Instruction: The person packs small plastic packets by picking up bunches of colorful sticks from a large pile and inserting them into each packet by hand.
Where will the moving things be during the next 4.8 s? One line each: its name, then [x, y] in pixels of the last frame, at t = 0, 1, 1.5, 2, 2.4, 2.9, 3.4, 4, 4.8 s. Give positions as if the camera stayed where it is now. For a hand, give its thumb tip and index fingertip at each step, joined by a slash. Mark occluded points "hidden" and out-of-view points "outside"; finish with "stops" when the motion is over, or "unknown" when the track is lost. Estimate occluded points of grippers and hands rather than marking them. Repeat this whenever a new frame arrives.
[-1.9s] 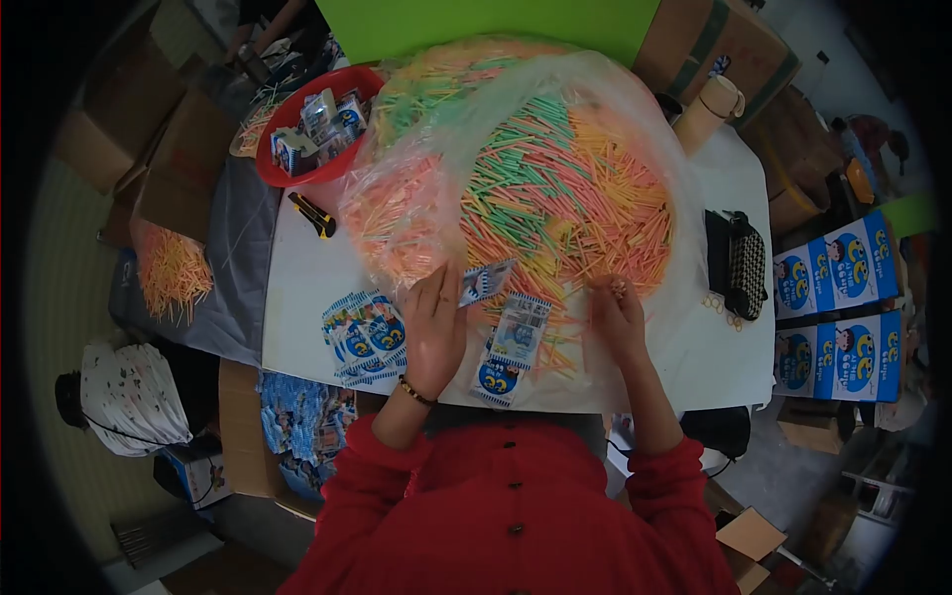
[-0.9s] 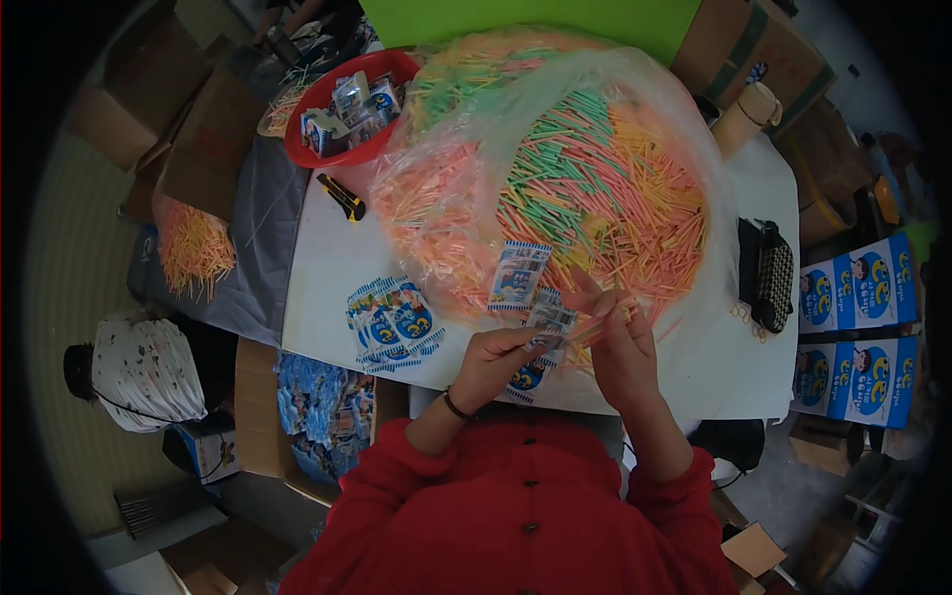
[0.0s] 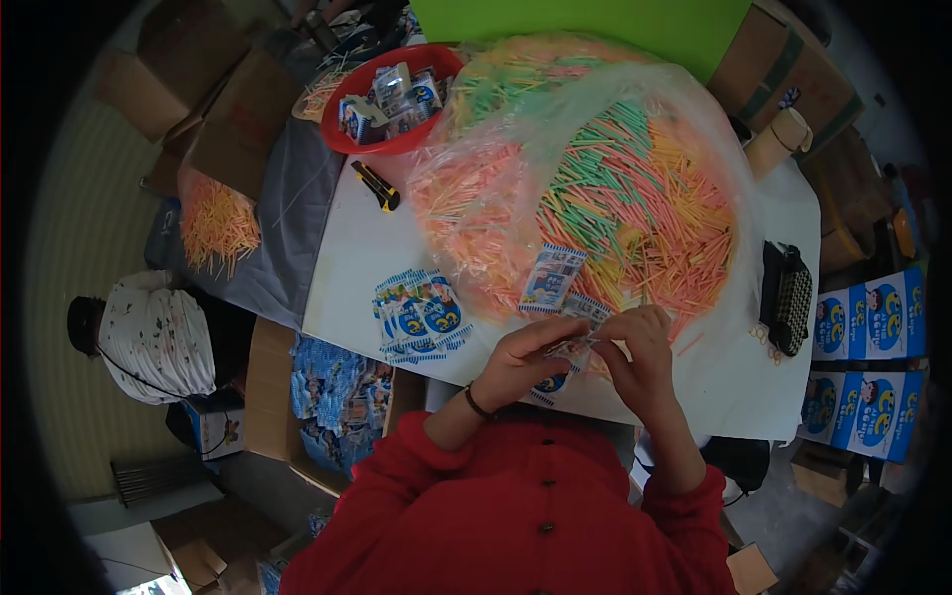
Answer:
blue and white plastic packet: [570, 347] [449, 305] stops
blue and white plastic packet: [552, 280] [553, 274] [545, 315] [550, 318] [569, 336] [571, 333] [596, 347] [563, 328] [578, 333]
bunch of colorful sticks: hidden [685, 207] [679, 281] [669, 297] [637, 317] [613, 317] [638, 306] [660, 301] [622, 318]
left hand: [567, 363]/[579, 325] [550, 279]/[537, 261] [544, 317]/[548, 305] [546, 317]/[558, 305] [576, 345]/[587, 332] [573, 347]/[584, 335] [593, 338]/[612, 341] [574, 337]/[586, 320] [583, 346]/[596, 335]
right hand: [592, 350]/[596, 329] [674, 221]/[680, 214] [674, 284]/[672, 281] [673, 294]/[661, 287] [647, 311]/[632, 307] [594, 330]/[589, 325] [620, 303]/[610, 302] [666, 296]/[658, 293] [616, 323]/[607, 325]

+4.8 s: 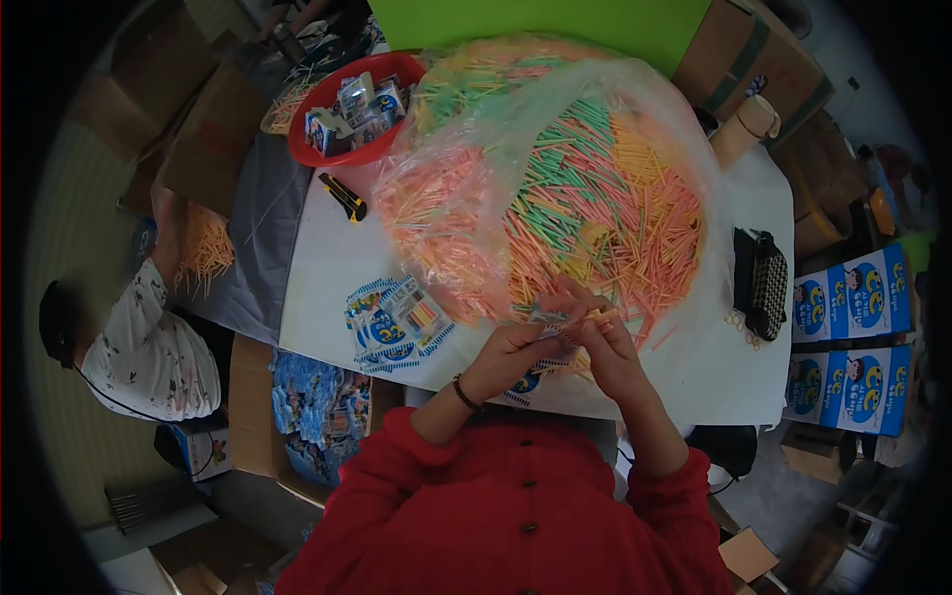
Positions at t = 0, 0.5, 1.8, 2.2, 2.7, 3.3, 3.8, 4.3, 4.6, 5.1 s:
blue and white plastic packet: [547, 333] [553, 325] [536, 342] [510, 343] [413, 309] stops
blue and white plastic packet: [551, 330] [551, 330] [551, 330] [551, 330] [551, 330] [540, 320] [543, 305] [544, 325] [546, 329] [553, 337]
bunch of colorful sticks: [588, 318] [571, 322] [546, 338] hidden hidden hidden hidden hidden hidden hidden
bunch of colorful sticks: hidden hidden hidden hidden hidden [630, 176] [621, 290] [647, 294] [644, 291] [600, 319]
left hand: [553, 346]/[566, 334] [552, 339]/[569, 310] [545, 357]/[552, 327] [526, 352]/[529, 321] [461, 309]/[454, 291] [542, 319]/[529, 308] [539, 306]/[537, 290] [535, 312]/[553, 314] [544, 330]/[556, 328] [556, 346]/[566, 337]
right hand: [582, 323]/[573, 326] [592, 318]/[569, 284] [557, 341]/[559, 333] [544, 363]/[540, 341] [601, 212]/[615, 207] [626, 188]/[629, 181] [617, 281]/[609, 274] [645, 281]/[633, 271] [662, 282]/[647, 273] [618, 296]/[597, 305]

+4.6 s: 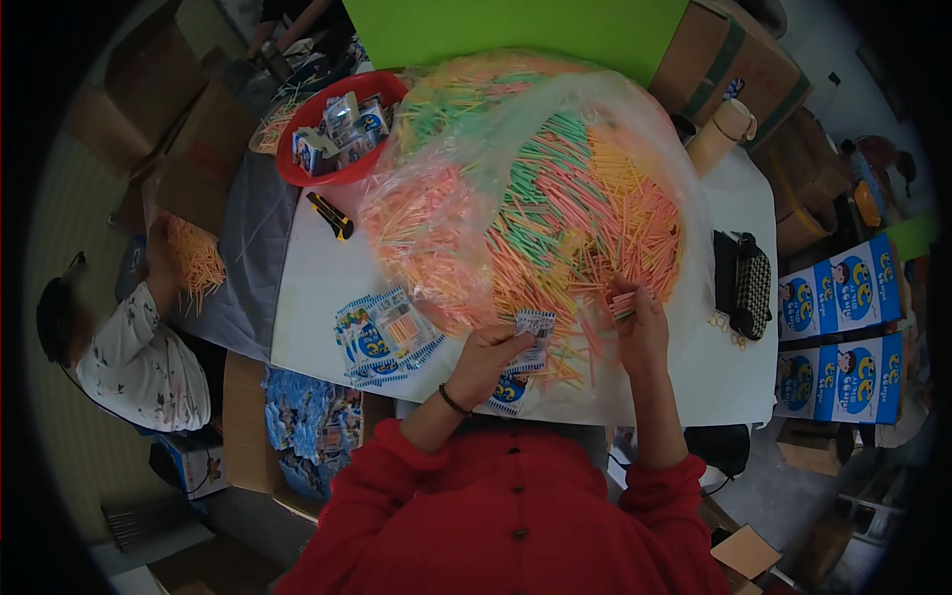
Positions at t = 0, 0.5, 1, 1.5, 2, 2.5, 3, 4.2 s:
blue and white plastic packet: [530, 339] [537, 346] [530, 339] [385, 321] [381, 328] stops
blue and white plastic packet: hidden hidden hidden hidden hidden hidden [479, 338] [526, 340]
bunch of colorful sticks: [625, 297] [579, 326] [536, 335] hidden hidden hidden hidden hidden
bunch of colorful sticks: hidden hidden hidden hidden [557, 190] [605, 297] [622, 301] [598, 314]
left hand: [528, 340]/[539, 337] [539, 355]/[549, 345] [536, 354]/[548, 329] [389, 314]/[370, 292] [506, 363]/[485, 349] [511, 363]/[495, 345] [468, 341]/[464, 311] [521, 328]/[537, 319]
right hand: [642, 288]/[627, 279] [595, 303]/[575, 312] [624, 282]/[605, 278] [548, 248]/[559, 230] [544, 210]/[549, 202] [592, 303]/[592, 289] [609, 302]/[598, 291] [586, 307]/[574, 306]

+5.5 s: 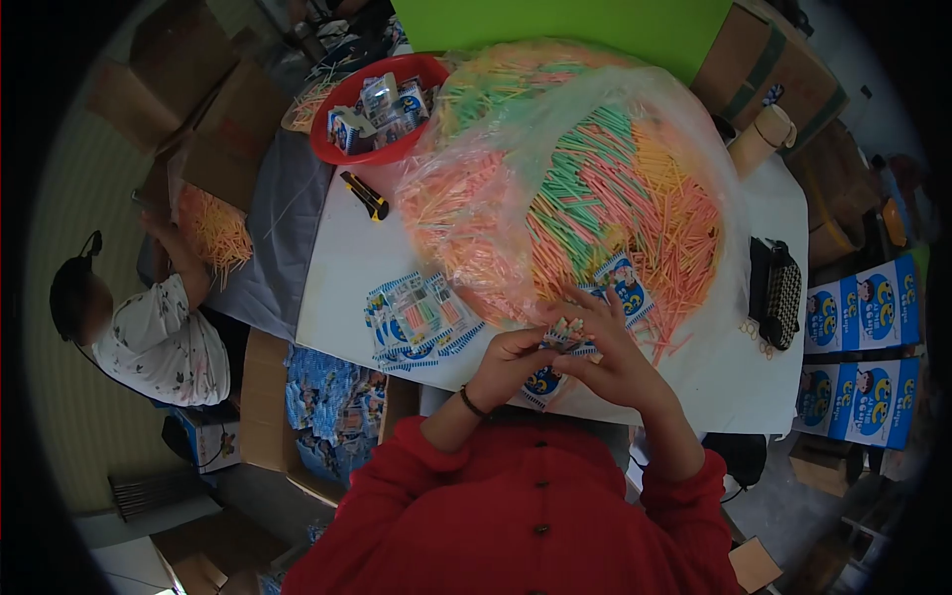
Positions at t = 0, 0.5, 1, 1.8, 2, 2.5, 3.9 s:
blue and white plastic packet: [558, 342] [458, 311] [438, 291] stops
blue and white plastic packet: hidden [586, 317] [597, 324] [542, 329] [545, 344] [558, 352] [548, 344]
bunch of colorful sticks: hidden hidden hidden [583, 201] [584, 202] [637, 229] [662, 313]
left hand: [552, 358]/[564, 336] [470, 315]/[452, 286] [618, 306]/[594, 289] [529, 324]/[532, 310] [538, 341]/[547, 326] [552, 349]/[566, 333] [553, 343]/[564, 335]
right hand: [558, 358]/[551, 320] [660, 319]/[663, 289] [654, 279]/[655, 269] [571, 227]/[573, 214] [572, 227]/[576, 217] [628, 246]/[633, 240] [669, 304]/[663, 300]

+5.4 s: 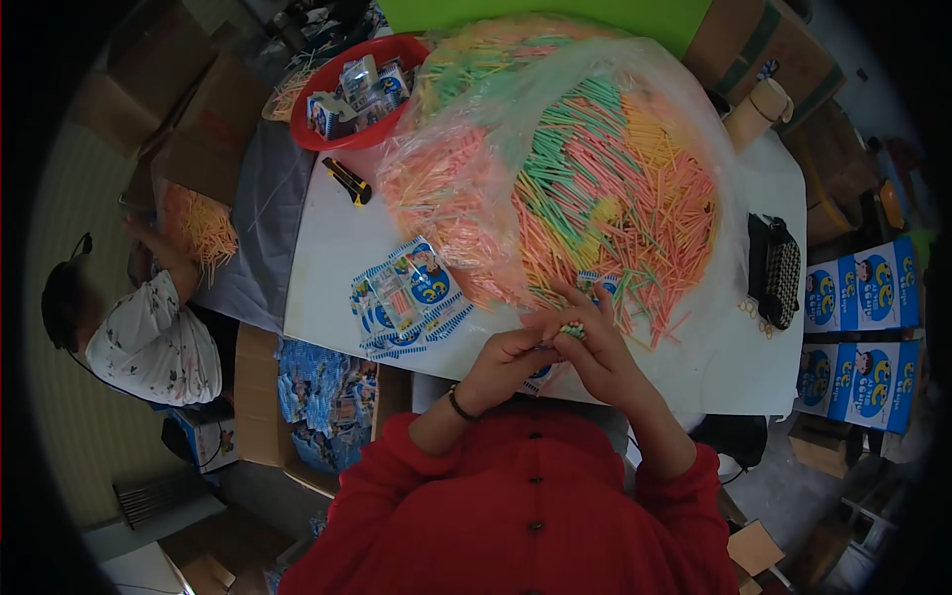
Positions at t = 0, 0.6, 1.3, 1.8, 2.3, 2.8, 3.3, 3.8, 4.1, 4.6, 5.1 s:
blue and white plastic packet: [544, 347] [542, 359] [541, 351] [525, 334] [404, 286] stops
blue and white plastic packet: [597, 300] [597, 300] [597, 300] [597, 300] [597, 300] [578, 306] [526, 314] [540, 321] [550, 322] [554, 329] [563, 327]
bunch of colorful sticks: [570, 330] [541, 353] [541, 345] hidden hidden hidden hidden hidden hidden hidden hidden
bunch of colorful sticks: hidden hidden hidden hidden hidden [589, 156] [632, 186] [635, 279] [631, 295] [591, 316] [589, 317]
left hand: [551, 358]/[563, 341] [540, 363]/[561, 335] [547, 359]/[561, 334] [530, 349]/[529, 311] [550, 315]/[527, 296] [578, 293]/[571, 284] [518, 299]/[535, 291] [536, 319]/[547, 311] [547, 328]/[554, 319] [552, 334]/[561, 316] [558, 337]/[567, 316]
right hand: [557, 339]/[549, 334] [557, 369]/[559, 327] [567, 352]/[570, 338] [674, 308]/[664, 299] [662, 276]/[660, 272] [582, 179]/[588, 172] [625, 197]/[622, 189] [626, 284]/[623, 281] [635, 287]/[625, 285] [570, 318]/[568, 321] [567, 323]/[565, 304]

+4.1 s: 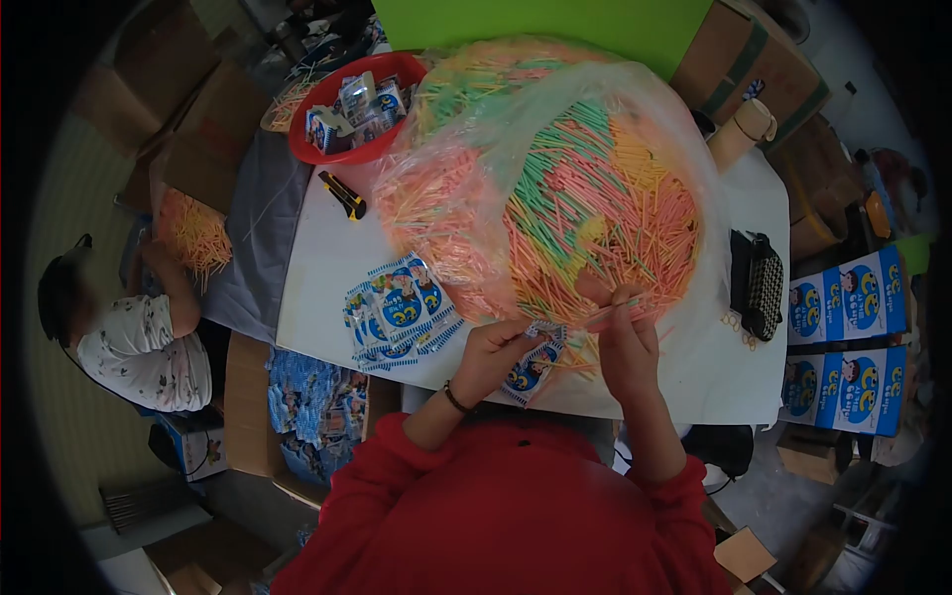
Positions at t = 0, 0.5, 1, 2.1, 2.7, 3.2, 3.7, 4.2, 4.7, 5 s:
blue and white plastic packet: [538, 336] [543, 342] [550, 340] [493, 323] [394, 300] stops
blue and white plastic packet: hidden hidden hidden [526, 366] [526, 366] [526, 366] [512, 347] [492, 322] [533, 334] [537, 342]
bunch of colorful sticks: [616, 309] [578, 330] [576, 331] hidden hidden hidden hidden hidden hidden hidden
bunch of colorful sticks: hidden hidden hidden hidden [585, 268] [605, 308] [650, 286] [612, 287] [627, 306] [642, 303]
left hand: [535, 342]/[542, 334] [540, 348]/[549, 330] [545, 351]/[554, 330] [504, 331]/[502, 305] [516, 347]/[499, 334] [531, 353]/[508, 343] [502, 337]/[500, 323] [476, 317]/[478, 299] [518, 323]/[535, 318] [530, 339]/[539, 338]
right hand: [620, 301]/[610, 300] [558, 331]/[556, 334] [555, 337]/[552, 319] [655, 286]/[637, 278] [568, 289]/[578, 276] [596, 296]/[596, 289] [637, 283]/[631, 280] [613, 314]/[606, 295] [617, 300]/[613, 292] [653, 293]/[642, 293]

